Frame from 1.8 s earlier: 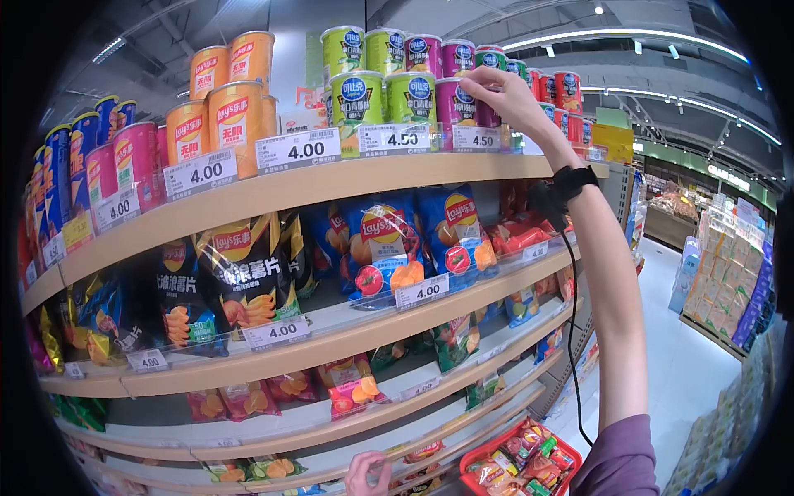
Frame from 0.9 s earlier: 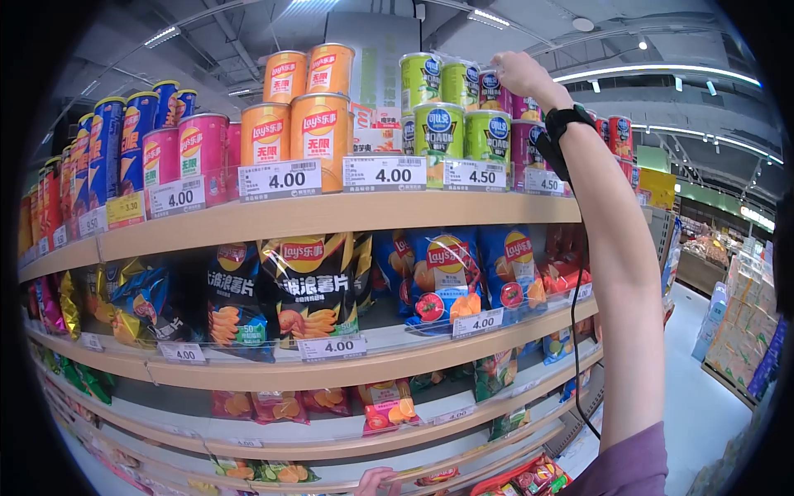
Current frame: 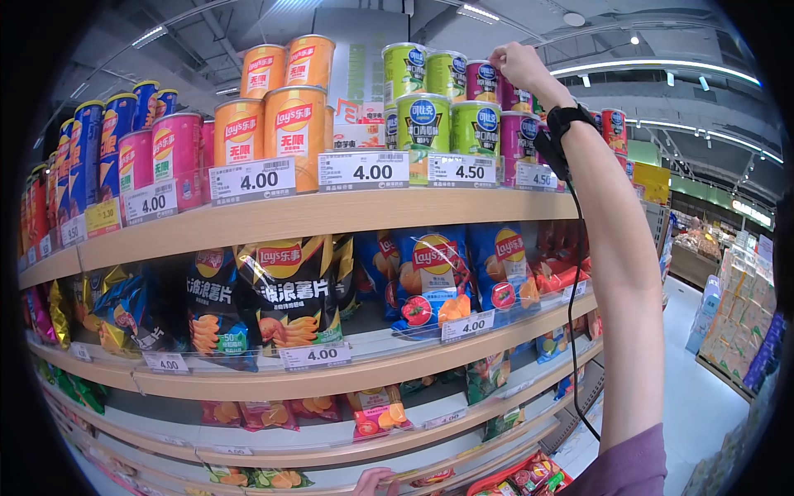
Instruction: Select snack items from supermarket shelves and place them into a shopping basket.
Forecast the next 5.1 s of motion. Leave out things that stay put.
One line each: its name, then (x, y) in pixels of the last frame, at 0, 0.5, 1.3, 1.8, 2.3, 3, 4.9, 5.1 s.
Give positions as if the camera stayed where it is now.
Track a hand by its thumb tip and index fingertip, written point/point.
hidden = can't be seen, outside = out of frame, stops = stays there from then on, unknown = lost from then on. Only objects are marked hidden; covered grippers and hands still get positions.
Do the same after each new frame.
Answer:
left hand: (392, 486)/(392, 475) (392, 490)/(390, 476) (392, 492)/(390, 484) (380, 487)/(377, 475) (345, 456)/(336, 438) outside outside outside
right hand: (493, 61)/(491, 58) (524, 74)/(519, 65) (528, 99)/(533, 75) (447, 439)/(445, 425) (442, 460)/(439, 434) outside outside outside

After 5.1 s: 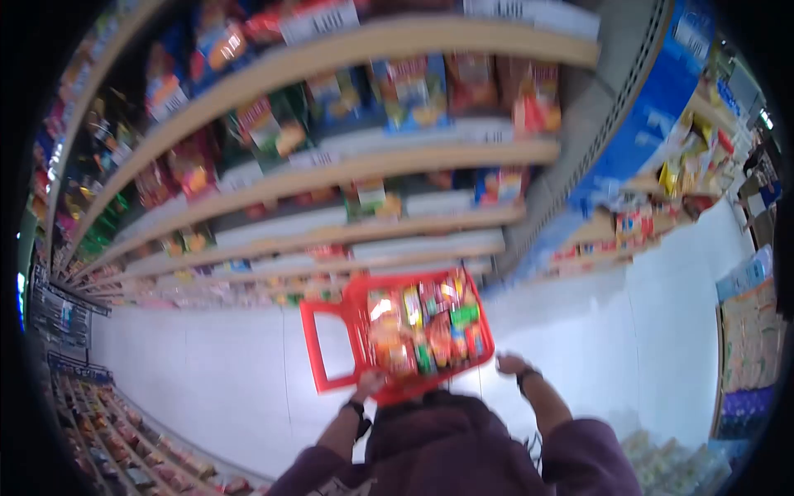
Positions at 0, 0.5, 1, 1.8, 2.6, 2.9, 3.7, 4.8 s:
red Lay's chip bag with black top: (439, 340) (439, 322) (443, 328) (398, 324) (406, 245) (424, 268) (389, 294) (414, 310)
left hand: (388, 375)/(384, 378) (395, 386)/(390, 387) (442, 367)/(439, 367) (370, 311)/(373, 308) (366, 305)/(385, 284) (353, 293)/(380, 269) (356, 268)/(363, 253) (409, 329)/(390, 301)
right hand: (496, 367)/(498, 361) (439, 340)/(452, 327) (438, 347)/(459, 337) (432, 294)/(423, 296) (461, 240)/(440, 230) (458, 224)/(449, 211) (411, 286)/(421, 241) (421, 331)/(428, 282)

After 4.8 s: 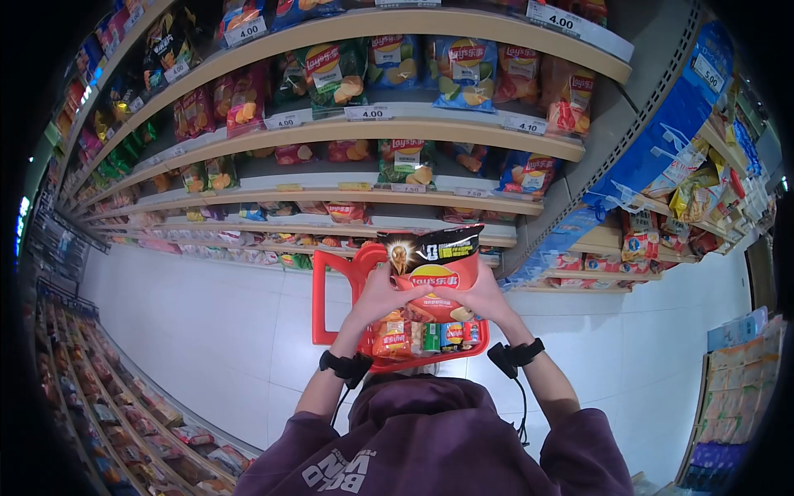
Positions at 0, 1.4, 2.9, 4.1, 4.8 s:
red shopping basket: (407, 325) (370, 311) (341, 312) (312, 308) (307, 296)
red Lay's chip bag with black top: (433, 273) (522, 308) (402, 308) (382, 297) (494, 250)
left hand: (426, 290)/(412, 264) (275, 298)/(262, 287) (247, 314)/(241, 307) (222, 313)/(204, 301) (438, 250)/(441, 264)
right hand: (438, 291)/(450, 252) (519, 317)/(536, 294) (398, 322)/(423, 300) (378, 311)/(405, 286) (509, 240)/(514, 231)

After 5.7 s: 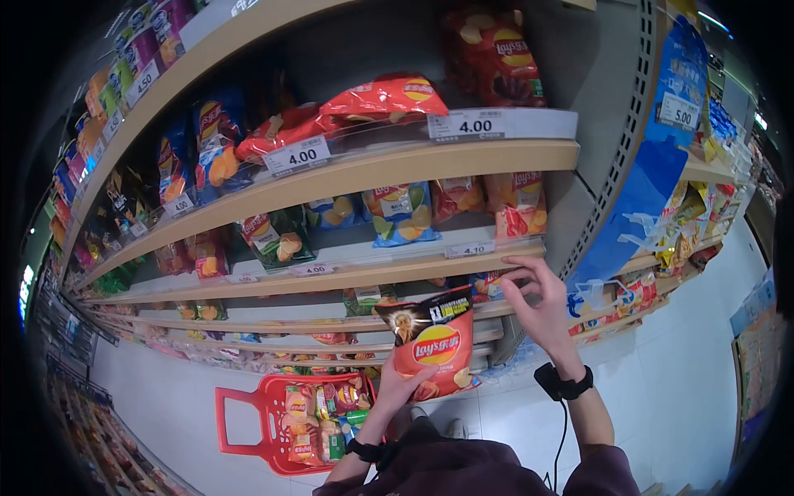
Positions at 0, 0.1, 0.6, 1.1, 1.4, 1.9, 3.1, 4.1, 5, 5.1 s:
red Lay's chip bag with black top: (432, 343) (426, 350) (428, 334) (410, 337) (403, 335) (389, 330) (390, 334) (389, 332) (375, 319) (378, 320)
red Lay's chip bag: (385, 99) (385, 99) (367, 102) (374, 58) (374, 72) (390, 54) (459, 47) (306, 68) stops
red Lay's chip bag: (285, 131) (285, 131) (285, 131) (285, 131) (285, 131) (285, 131) (285, 131) (298, 106) (328, 113) (326, 115)
left hand: (434, 367)/(416, 345) (427, 373)/(403, 347) (410, 361)/(400, 324) (390, 361)/(386, 324) (385, 360)/(382, 325) (378, 356)/(372, 326) (375, 357)/(370, 327) (371, 357)/(366, 326) (366, 346)/(362, 313) (368, 346)/(364, 314)
right hand: (502, 286)/(509, 261) (497, 260)/(500, 235) (364, 120)/(387, 78) (379, 38)/(385, 15) (398, 83)/(387, 46) (422, 47)/(430, 10) (477, 49)/(529, 18) (318, 68)/(334, 68) (309, 109)/(353, 74) (321, 134)/(343, 85)

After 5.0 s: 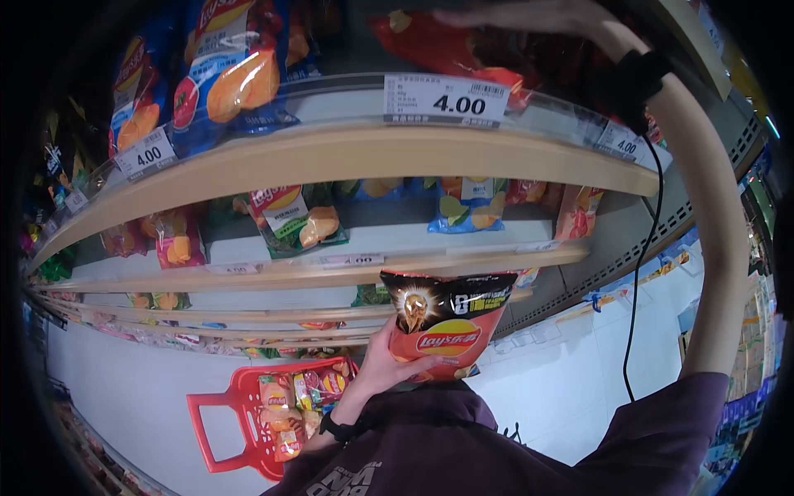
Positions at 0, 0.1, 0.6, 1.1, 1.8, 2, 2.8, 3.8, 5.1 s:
red Lay's chip bag with black top: (444, 325) (442, 325) (440, 321) (455, 323) (443, 321) (442, 322) (439, 315) (437, 314) (439, 270)
red Lay's chip bag: (449, 50) (445, 54) (520, 10) (545, 79) (525, 44) (532, 41) (519, 19) (508, 17) (515, 26)
left hand: (437, 360)/(421, 317) (434, 358)/(419, 317) (435, 355)/(420, 315) (439, 356)/(428, 313) (434, 354)/(418, 314) (434, 355)/(420, 317) (434, 349)/(417, 313) (432, 348)/(416, 310) (430, 306)/(399, 270)
right hand: (443, 34)/(472, 15) (454, 77)/(453, 22) (523, 10)/outside (525, 65)/(532, 44) (512, 21)/outside (517, 13)/outside (532, 32)/outside (533, 35)/(540, 32) (454, 303)/(469, 257)

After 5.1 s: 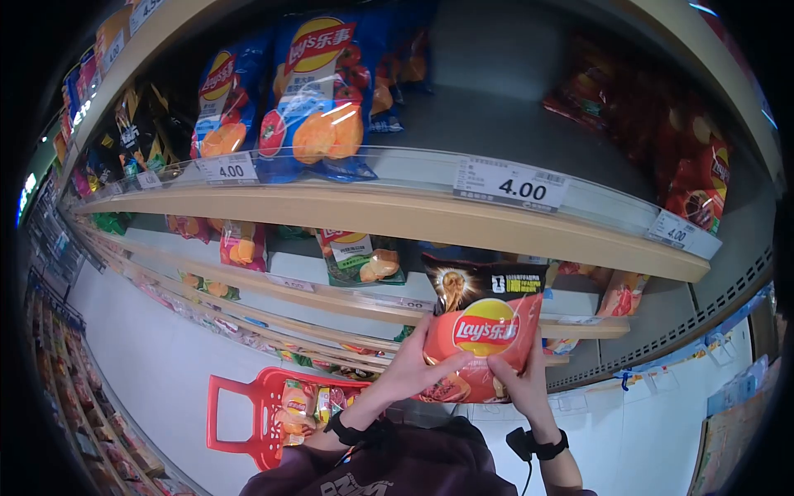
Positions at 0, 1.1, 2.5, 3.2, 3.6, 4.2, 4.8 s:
red Lay's chip bag with black top: (481, 329) (459, 380) outside outside outside stops
left hand: (466, 360)/(446, 320) (439, 422)/(434, 379) outside outside outside stops
right hand: (487, 362)/(512, 321) (473, 403)/(491, 363) outside outside outside stops

